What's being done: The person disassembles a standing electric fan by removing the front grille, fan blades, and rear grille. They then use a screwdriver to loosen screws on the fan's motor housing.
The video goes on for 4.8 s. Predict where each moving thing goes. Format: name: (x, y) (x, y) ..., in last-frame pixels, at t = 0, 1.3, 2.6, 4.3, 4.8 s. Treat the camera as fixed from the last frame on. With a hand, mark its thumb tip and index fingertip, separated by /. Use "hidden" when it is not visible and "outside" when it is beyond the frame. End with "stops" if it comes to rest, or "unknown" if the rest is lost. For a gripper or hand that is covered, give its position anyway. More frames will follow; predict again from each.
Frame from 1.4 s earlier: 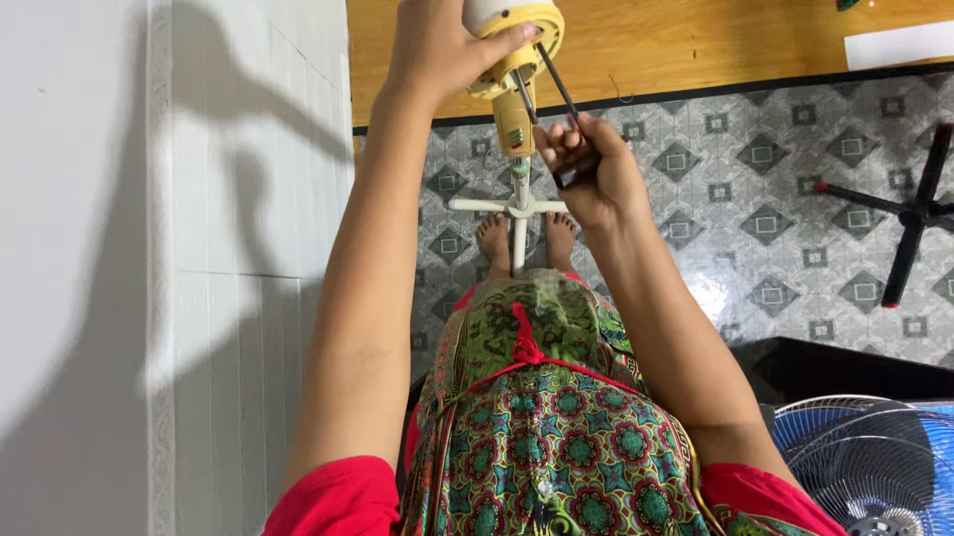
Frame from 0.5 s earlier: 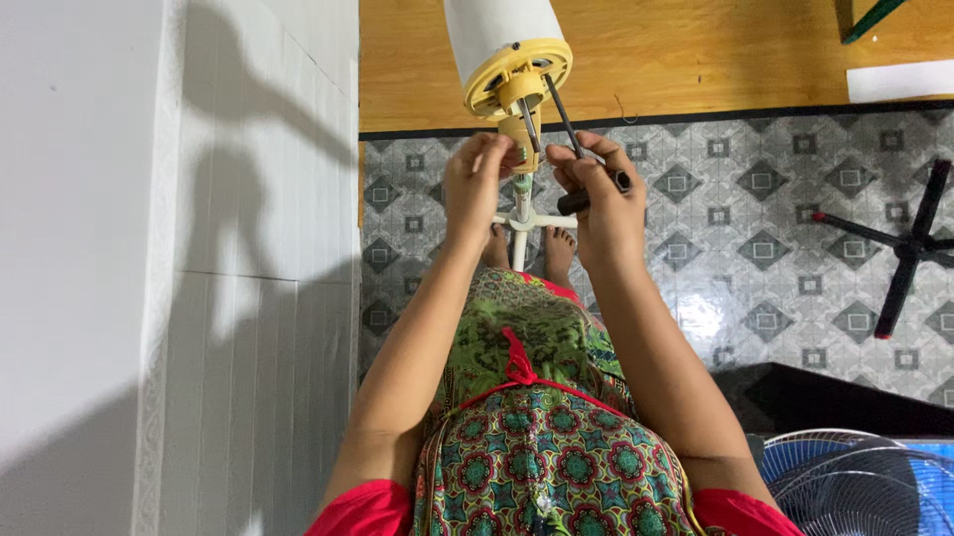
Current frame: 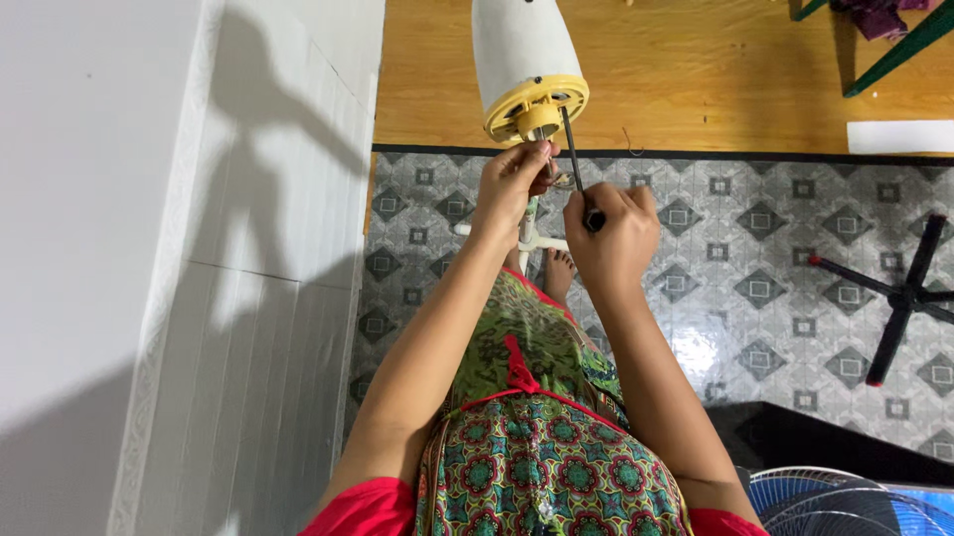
left hand: (543, 147)/(555, 154) (550, 162)/(559, 175) (560, 21)/(532, 24) (537, 35)/(511, 48) (540, 33)/(515, 44)
right hand: (579, 195)/(585, 202) (578, 185)/(578, 185) (594, 173)/(589, 164) (585, 181)/(591, 177) (587, 167)/(575, 177)

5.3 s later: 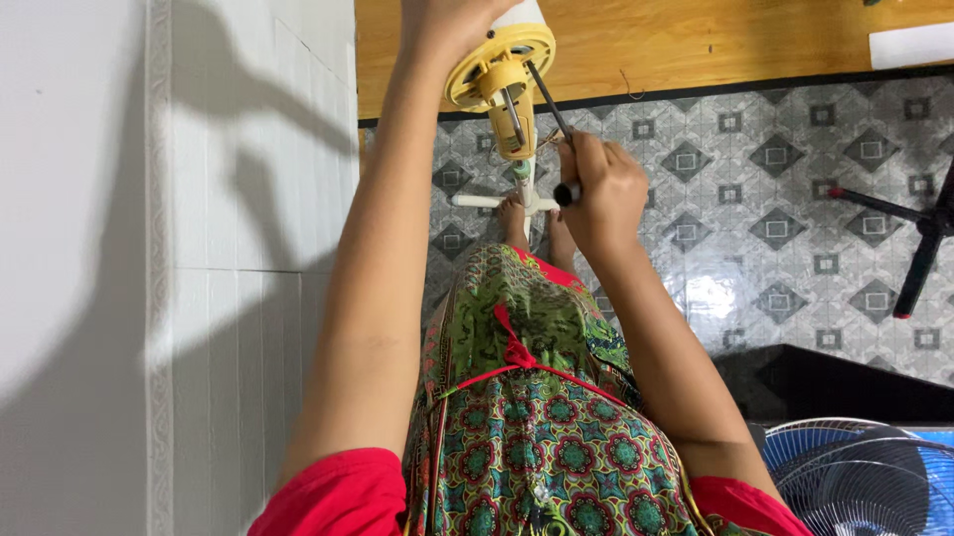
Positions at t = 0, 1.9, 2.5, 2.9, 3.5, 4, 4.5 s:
black T-handle screwdriver: (563, 128) (564, 127) (560, 113) (571, 126) (563, 124) (562, 127) (578, 110)
right hand: (564, 146)/(572, 145) (568, 141)/(565, 145) (569, 136)/(575, 129) (576, 141)/(564, 148) (567, 141)/(555, 147) (576, 139)/(563, 145) (582, 127)/(587, 124)

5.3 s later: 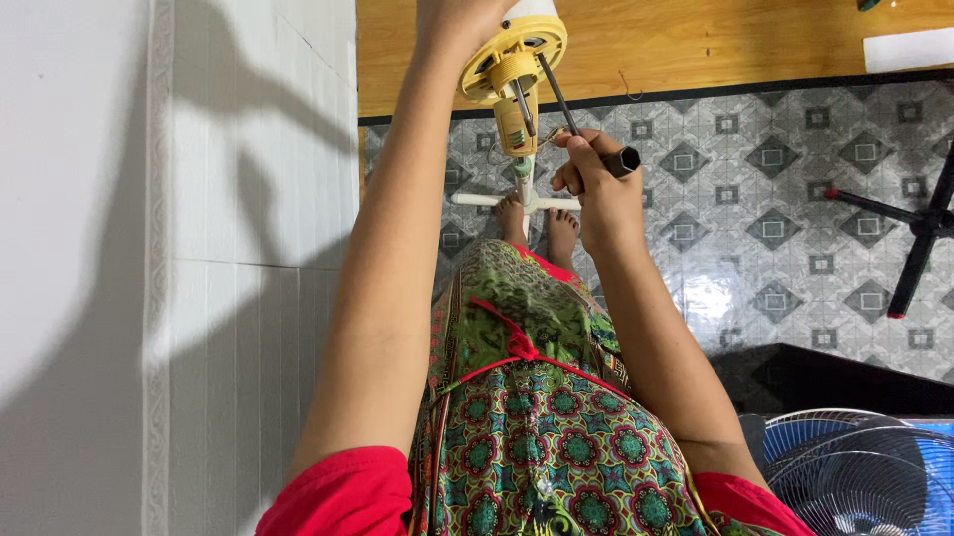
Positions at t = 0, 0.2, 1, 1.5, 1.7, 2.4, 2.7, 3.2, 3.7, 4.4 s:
left hand: outside/(495, 7) outside/(496, 7) outside/(498, 3) (449, 114)/(437, 107) (509, 154)/(532, 155) (557, 131)/(568, 135) (554, 133)/(565, 133) (550, 136)/(566, 133) (566, 132)/(575, 132) (558, 127)/(570, 122)
right hand: (573, 139)/(558, 144) (574, 140)/(560, 145) (578, 130)/(586, 114) (575, 162)/(598, 143) (571, 183)/(580, 152) (596, 195)/(626, 135) (610, 182)/(574, 188) (609, 168)/(618, 134) (556, 214)/(541, 175) (591, 226)/(599, 208)

